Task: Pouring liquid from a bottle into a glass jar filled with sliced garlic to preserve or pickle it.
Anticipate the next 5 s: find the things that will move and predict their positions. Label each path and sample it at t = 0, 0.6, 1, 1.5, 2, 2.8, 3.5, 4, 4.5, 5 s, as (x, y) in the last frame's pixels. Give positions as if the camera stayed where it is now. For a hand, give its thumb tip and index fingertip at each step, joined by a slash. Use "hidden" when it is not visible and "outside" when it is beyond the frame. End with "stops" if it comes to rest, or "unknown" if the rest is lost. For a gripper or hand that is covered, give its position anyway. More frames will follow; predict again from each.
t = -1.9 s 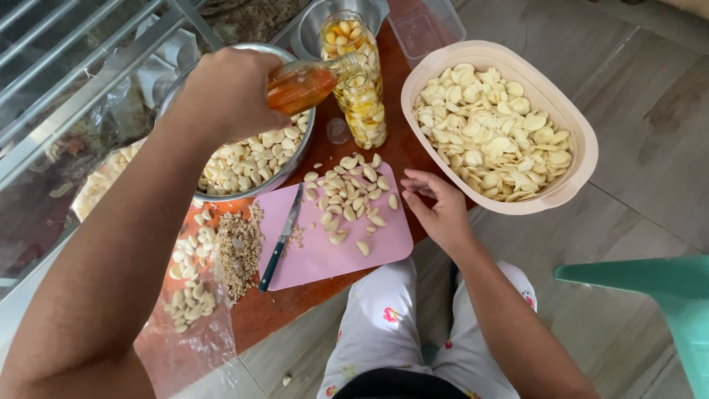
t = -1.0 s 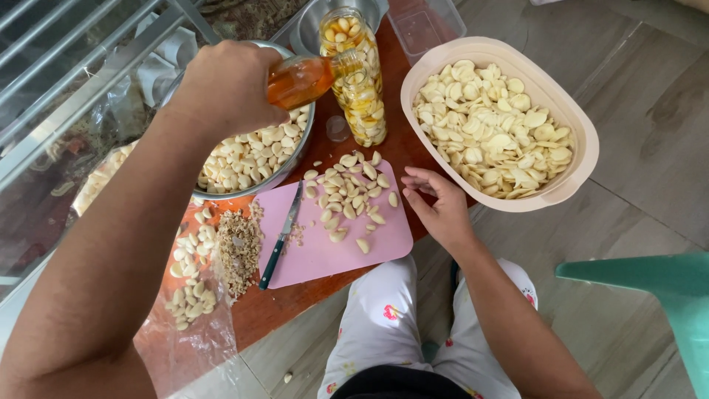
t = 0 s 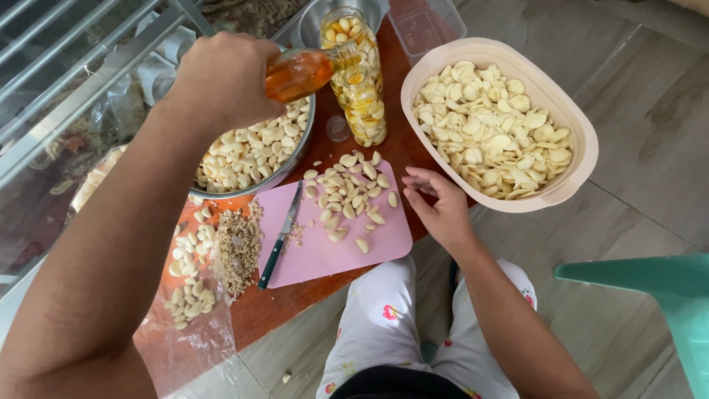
glass bottle of amber liquid: (282, 78) (282, 76) (283, 77) (283, 78) (290, 95) (292, 99) (288, 82) (279, 65) (266, 24) (277, 22)
left hand: (277, 109)/(268, 78) (278, 109)/(269, 77) (278, 109)/(268, 78) (278, 109)/(265, 82) (296, 122)/(279, 105) (300, 124)/(274, 111) (299, 110)/(266, 95) (293, 96)/(253, 76) (285, 51)/outside (268, 57)/(257, 26)

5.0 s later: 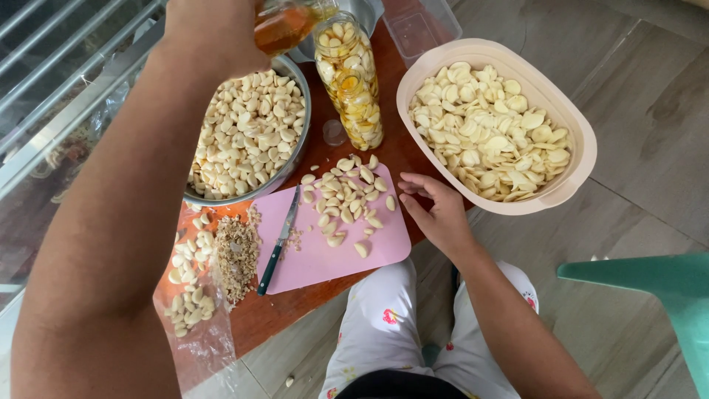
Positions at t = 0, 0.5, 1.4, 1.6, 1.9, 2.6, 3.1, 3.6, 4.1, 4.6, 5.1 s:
glass bottle of amber liquid: (269, 29) (267, 26) (265, 22) (268, 22) (275, 20) (280, 18) (268, 21) (262, 36) (273, 31) (278, 20) (274, 23)
left hand: (261, 64)/(249, 33) (256, 60)/(249, 30) (249, 55)/(244, 24) (254, 56)/(247, 22) (263, 55)/(255, 20) (263, 52)/(258, 17) (253, 54)/(248, 26) (243, 65)/(244, 38) (255, 60)/(256, 32) (259, 57)/(258, 23) (261, 56)/(255, 22)

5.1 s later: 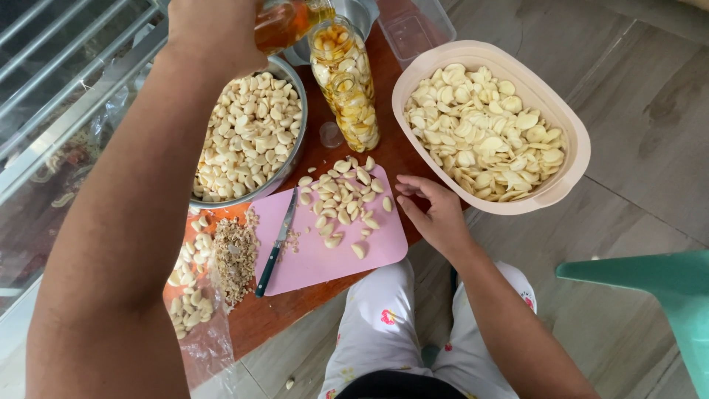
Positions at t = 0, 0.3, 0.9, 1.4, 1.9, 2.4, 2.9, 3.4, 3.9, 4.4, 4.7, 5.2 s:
glass bottle of amber liquid: (269, 28) (265, 30) (269, 28) (268, 21) (265, 21) (265, 25) (270, 74) (272, 81) (276, 82) (274, 73) (269, 65) (258, 70)
left hand: (257, 61)/(251, 27) (252, 63)/(251, 32) (253, 60)/(253, 22) (252, 53)/(246, 26) (250, 53)/(246, 23) (256, 59)/(248, 25) (288, 92)/(260, 68) (290, 92)/(279, 77) (295, 91)/(284, 73) (295, 82)/(278, 72) (291, 74)/(274, 64) (278, 80)/(266, 53)

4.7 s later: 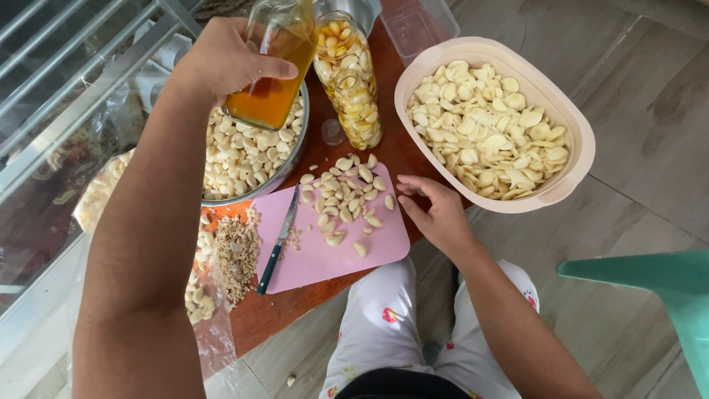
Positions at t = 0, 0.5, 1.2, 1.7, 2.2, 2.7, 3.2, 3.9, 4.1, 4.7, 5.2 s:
glass bottle of amber liquid: (271, 61) (261, 66) (276, 116) (271, 113) (266, 109) (264, 103) (263, 100) (264, 99) (264, 98) (264, 99) (272, 112)
left hand: (294, 70)/(276, 59) (280, 76)/(268, 48) (290, 138)/(279, 103) (283, 140)/(267, 98) (278, 138)/(260, 101) (277, 136)/(258, 99) (277, 132)/(262, 87) (279, 132)/(260, 86) (279, 131)/(261, 84) (277, 130)/(261, 85) (284, 135)/(255, 110)

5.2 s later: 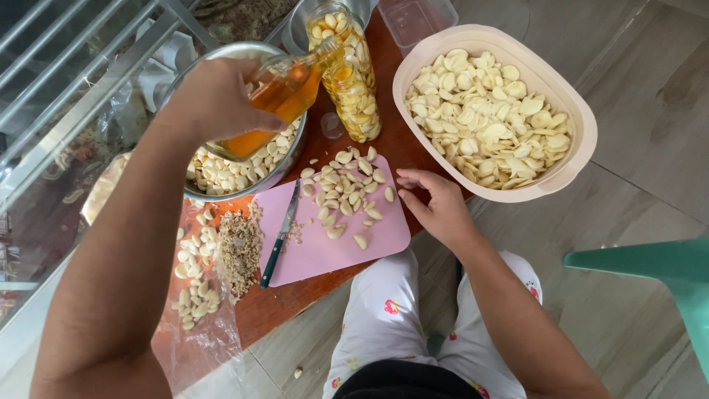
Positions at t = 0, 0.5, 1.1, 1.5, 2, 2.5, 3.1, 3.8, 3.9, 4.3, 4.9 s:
glass bottle of amber liquid: (270, 104) (282, 115) (282, 113) (284, 111) (284, 109) (276, 108) (274, 104) (270, 102) stops
left hand: (283, 127)/(253, 103) (291, 135)/(267, 111) (287, 134)/(275, 101) (292, 132)/(277, 101) (294, 130)/(257, 117) (288, 130)/(256, 114) (288, 128)/(269, 94) (284, 127)/(261, 93) stops

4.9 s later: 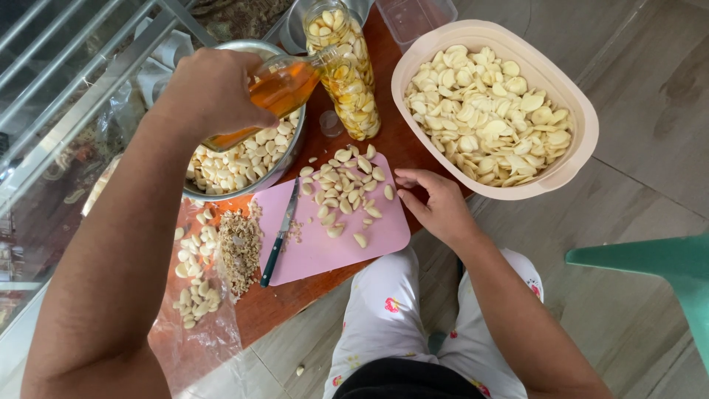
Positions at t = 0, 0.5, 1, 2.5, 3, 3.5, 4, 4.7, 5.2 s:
glass bottle of amber liquid: (265, 96) (265, 96) (266, 95) (266, 94) (272, 98) (276, 98) (275, 95) (253, 122) (247, 141)
narrow glass jar of sliced garlic: (353, 103) (353, 103) (353, 103) (353, 103) (354, 98) (355, 99) (355, 95) (341, 124) (340, 134)
left hand: (280, 127)/(258, 87) (279, 126)/(252, 89) (280, 124)/(254, 91) (282, 121)/(257, 90) (284, 123)/(266, 92) (287, 125)/(268, 102) (283, 126)/(261, 103) (255, 153)/(233, 139) (249, 168)/(230, 142)
right hand: (402, 194)/(397, 171) (402, 194)/(397, 171) (402, 195)/(395, 171) (353, 127)/(384, 65) (344, 128)/(363, 93) (344, 130)/(363, 93) (339, 131)/(361, 90) (327, 169)/(351, 119) (327, 179)/(349, 127)

